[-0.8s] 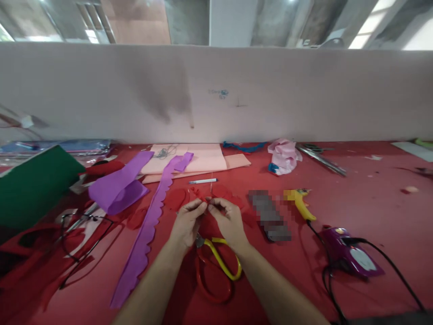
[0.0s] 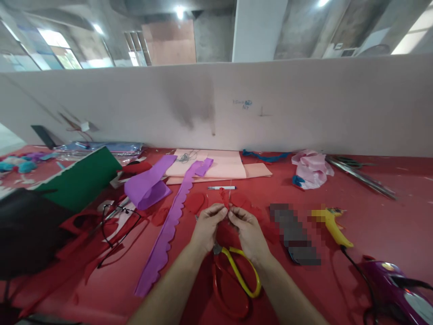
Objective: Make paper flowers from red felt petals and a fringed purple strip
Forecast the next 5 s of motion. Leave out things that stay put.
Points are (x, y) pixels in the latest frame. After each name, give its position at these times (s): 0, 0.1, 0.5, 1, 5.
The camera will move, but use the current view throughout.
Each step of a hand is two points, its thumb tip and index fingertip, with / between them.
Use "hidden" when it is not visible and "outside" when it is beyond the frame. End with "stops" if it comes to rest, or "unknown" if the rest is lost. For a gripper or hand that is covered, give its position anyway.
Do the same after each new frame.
red felt flower bud on wire stem: (225, 202) (224, 202) (223, 204) (222, 202) (228, 220)
right hand: (227, 212)/(226, 213) (227, 213)/(226, 214) (239, 207)/(238, 208) (234, 209)/(234, 204) (235, 227)/(236, 225)

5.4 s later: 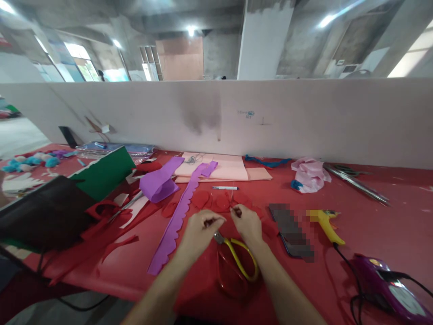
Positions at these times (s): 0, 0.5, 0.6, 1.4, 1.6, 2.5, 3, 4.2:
red felt flower bud on wire stem: (228, 205) (232, 202) (232, 201) (217, 186) (188, 175) (172, 173) (188, 176) (215, 189)
left hand: (216, 216)/(215, 213) (234, 206)/(233, 208) (234, 207)/(232, 207) (220, 194)/(217, 195) (195, 181)/(192, 183) (177, 178)/(175, 183) (190, 183)/(188, 185) (217, 194)/(216, 192)
right hand: (233, 211)/(233, 214) (235, 210)/(232, 209) (236, 211)/(231, 209) (234, 208)/(231, 211) (235, 209)/(231, 210) (201, 198)/(209, 197) (208, 193)/(206, 190) (218, 199)/(217, 199)

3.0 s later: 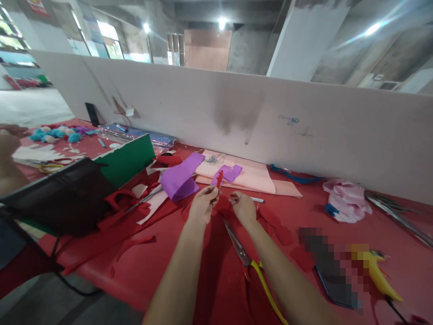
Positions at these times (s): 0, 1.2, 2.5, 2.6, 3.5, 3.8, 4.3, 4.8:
red felt flower bud on wire stem: (219, 181) (251, 202) (204, 180) (203, 179) (216, 183) (214, 184) (213, 183) (212, 181)
red felt petal: (223, 205) (223, 205) (223, 205) (223, 205) (226, 208) (227, 204) (227, 197) (267, 209)
left hand: (222, 190)/(217, 190) (256, 210)/(252, 206) (211, 185)/(209, 186) (210, 184)/(208, 185) (218, 189)/(214, 190) (216, 190)/(213, 192) (215, 190)/(212, 191) (214, 187)/(211, 189)
right hand: (232, 200)/(229, 196) (253, 214)/(250, 214) (229, 206)/(234, 205) (225, 205)/(231, 204) (234, 204)/(236, 204) (237, 199)/(235, 198) (233, 195)/(233, 190) (259, 196)/(251, 198)

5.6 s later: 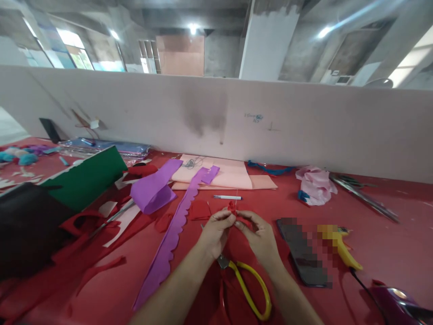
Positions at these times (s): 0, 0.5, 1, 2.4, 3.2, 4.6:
red felt flower bud on wire stem: (232, 209) (235, 212) (236, 210) (260, 182) (260, 196) (238, 213)
left hand: (237, 218)/(233, 215) (239, 221)/(234, 220) (240, 220)/(238, 221) (221, 205)/(217, 200) (222, 205)/(216, 201) (242, 221)/(238, 221)
right hand: (236, 222)/(235, 215) (238, 224)/(237, 225) (241, 225)/(240, 224) (265, 186)/(265, 187) (290, 202)/(286, 202) (241, 225)/(241, 226)

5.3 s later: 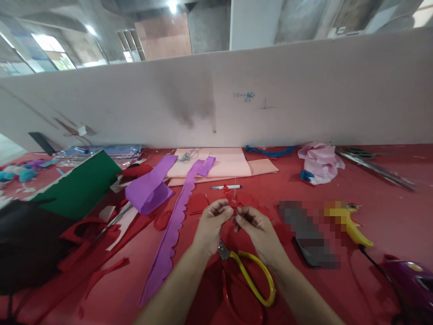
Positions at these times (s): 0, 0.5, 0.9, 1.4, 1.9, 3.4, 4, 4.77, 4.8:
left hand: (235, 210)/(229, 204) (237, 212)/(236, 209) (237, 213)/(231, 211) (237, 214)/(235, 214) (239, 216)/(233, 214) (237, 216)/(234, 216) (241, 215)/(242, 214) stops

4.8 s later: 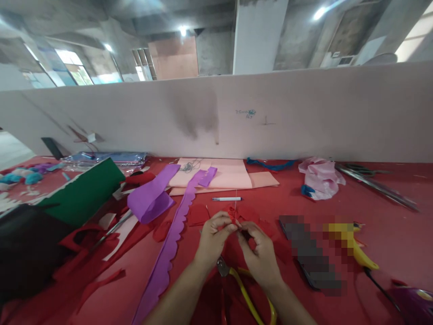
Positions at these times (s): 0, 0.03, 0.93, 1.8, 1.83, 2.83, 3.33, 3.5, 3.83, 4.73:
red felt flower bud on wire stem: (233, 216) (233, 216) (245, 223) (243, 223) (243, 223) (242, 230) (244, 222) (244, 223) (248, 222) (250, 226)
left hand: (237, 225)/(241, 226) (236, 225)/(241, 225) (244, 232)/(245, 233) (244, 231)/(250, 228) (244, 231)/(250, 228) (242, 232)/(243, 239) (245, 229)/(242, 245) (248, 232)/(244, 245) (248, 235)/(246, 247) (249, 233)/(246, 249)
right hand: (239, 231)/(235, 230) (240, 230)/(236, 229) (252, 225)/(252, 223) (253, 224)/(250, 224) (253, 224)/(250, 224) (253, 229)/(254, 234) (254, 226)/(253, 226) (256, 226)/(257, 222) (257, 225)/(254, 224) (260, 225)/(253, 221)

